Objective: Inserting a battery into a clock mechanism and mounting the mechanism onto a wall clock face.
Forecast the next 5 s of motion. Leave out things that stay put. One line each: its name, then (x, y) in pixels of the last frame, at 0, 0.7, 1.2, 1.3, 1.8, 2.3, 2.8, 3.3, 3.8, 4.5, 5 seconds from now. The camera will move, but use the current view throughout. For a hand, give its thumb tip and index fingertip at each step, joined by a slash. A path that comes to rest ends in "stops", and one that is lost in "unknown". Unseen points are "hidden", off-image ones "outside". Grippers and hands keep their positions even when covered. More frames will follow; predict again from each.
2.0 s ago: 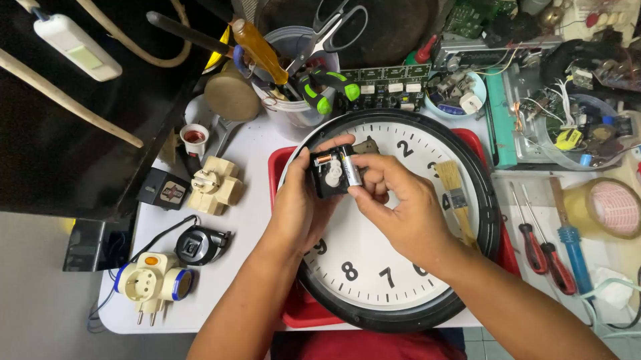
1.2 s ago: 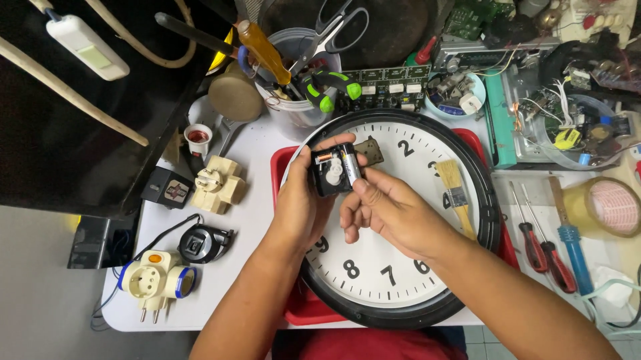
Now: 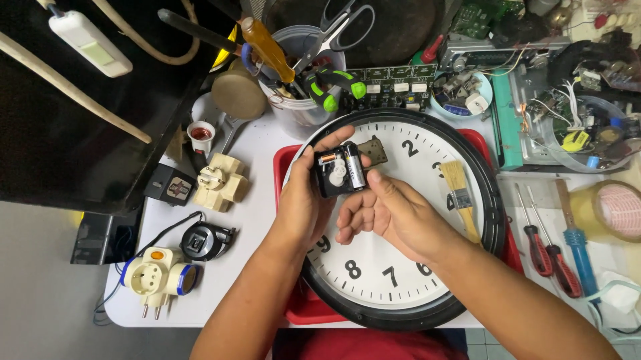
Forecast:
left hand: (310, 152)/(350, 130) (311, 153)/(350, 131) (311, 154)/(350, 130) (311, 155)/(350, 131) (311, 159)/(353, 131) (310, 160)/(355, 131) (313, 163)/(353, 131) stops
right hand: (375, 168)/(337, 216) (374, 169)/(339, 218) (374, 170)/(341, 215) (373, 169)/(343, 214) (363, 183)/(347, 204) (361, 184)/(343, 202) (365, 173)/(345, 202) (369, 170)/(339, 195) (373, 174)/(336, 173) (372, 173)/(334, 183) (375, 176)/(338, 175)

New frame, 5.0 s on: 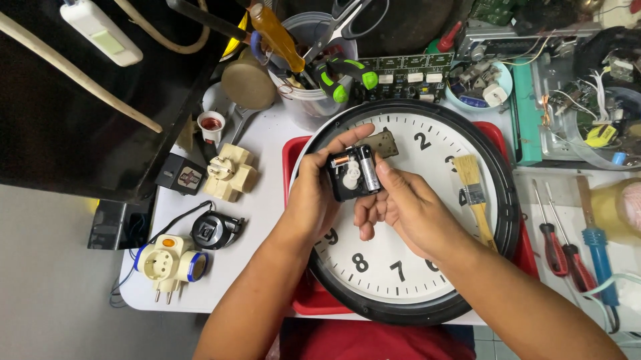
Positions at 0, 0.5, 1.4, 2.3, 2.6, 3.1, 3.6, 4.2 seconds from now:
right hand: (385, 169)/(348, 167) (385, 165)/(352, 161) (379, 166)/(355, 197) (380, 165)/(353, 195) (382, 164)/(351, 190) (385, 162)/(351, 194) (377, 168)/(353, 201) (388, 162)/(360, 186)

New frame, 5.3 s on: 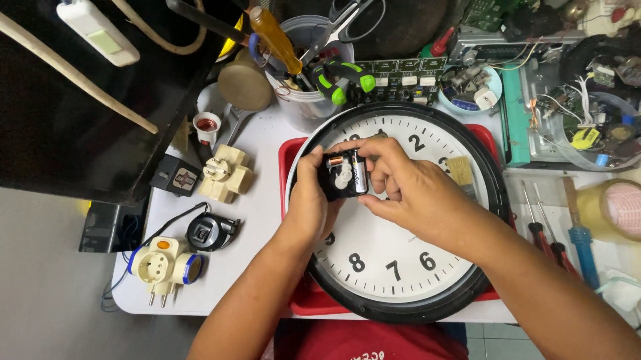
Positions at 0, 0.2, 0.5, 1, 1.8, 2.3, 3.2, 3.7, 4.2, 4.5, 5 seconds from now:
black clock mechanism: (344, 175) (342, 180) (339, 183) (345, 189) (340, 185) stops
silver AA battery: (360, 173) (357, 178) (355, 180) (359, 189) (364, 177) (374, 171) (351, 188) stops
left hand: (321, 149)/(365, 146) (311, 146)/(359, 150) (311, 148)/(355, 154) (316, 154)/(359, 160) (313, 151)/(362, 160) (312, 151)/(364, 160) (311, 147)/(355, 153) (309, 154)/(345, 162) (308, 155)/(350, 161) stops
right hand: (365, 205)/(363, 156) (364, 210)/(354, 158) (362, 214)/(355, 163) (363, 217)/(363, 174) (359, 182)/(367, 166) (372, 169)/(370, 138) (354, 170)/(343, 172) (349, 167)/(337, 158) (353, 167)/(341, 158) stops

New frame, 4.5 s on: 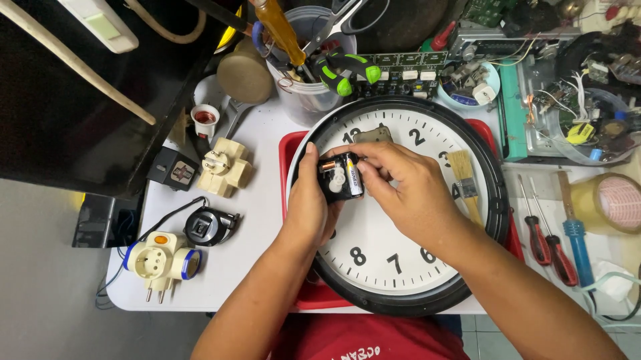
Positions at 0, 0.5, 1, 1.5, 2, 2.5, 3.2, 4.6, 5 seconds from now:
right hand: (360, 158)/(348, 149) (360, 159)/(348, 149) (359, 160)/(347, 148) (356, 161)/(344, 151) (365, 155)/(359, 160) (369, 152)/(352, 156) (357, 163)/(361, 164) (361, 164)/(352, 167) (359, 162)/(354, 169)

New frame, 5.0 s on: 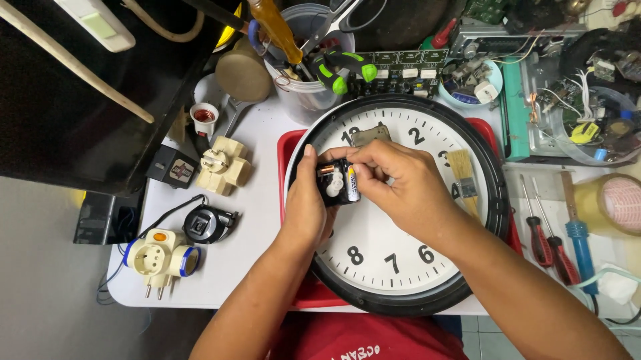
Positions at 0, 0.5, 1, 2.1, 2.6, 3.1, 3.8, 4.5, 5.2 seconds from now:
left hand: (312, 146)/(357, 150) (313, 146)/(358, 151) (310, 144)/(355, 151) (310, 146)/(355, 150) (313, 150)/(356, 150) (313, 156)/(356, 156) (314, 157)/(356, 162) (314, 158)/(357, 163) (317, 160)/(355, 167)
right hand: (355, 161)/(350, 168) (354, 161)/(353, 173) (357, 163)/(350, 167) (356, 162)/(347, 165) (362, 172)/(355, 159) (361, 175)/(356, 164) (359, 185)/(361, 174) (355, 185)/(360, 176) (354, 183)/(357, 166)

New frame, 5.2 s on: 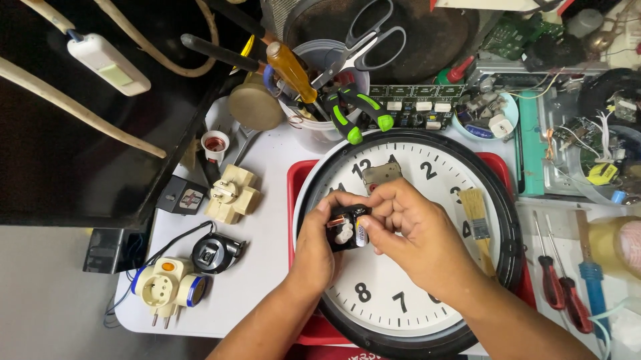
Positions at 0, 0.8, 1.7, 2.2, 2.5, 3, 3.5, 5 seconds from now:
black clock mechanism: (346, 228) (343, 223) (347, 224) (345, 221) (344, 215) (343, 214) (343, 214) (344, 220)
silver AA battery: (361, 230) (358, 224) (362, 227) (369, 217) (374, 212) (428, 200) (560, 228) (527, 230)
left hand: (327, 200)/(365, 207) (322, 190)/(364, 199) (329, 192)/(367, 198) (331, 182)/(375, 189) (327, 179)/(369, 188) (320, 183)/(366, 190) stops
right hand: (364, 227)/(367, 209) (363, 221)/(361, 209) (365, 221)/(361, 211) (360, 217)/(371, 208) (372, 200)/(359, 193) (443, 199)/(445, 195) (560, 244)/(569, 218) (525, 240)/(533, 228)

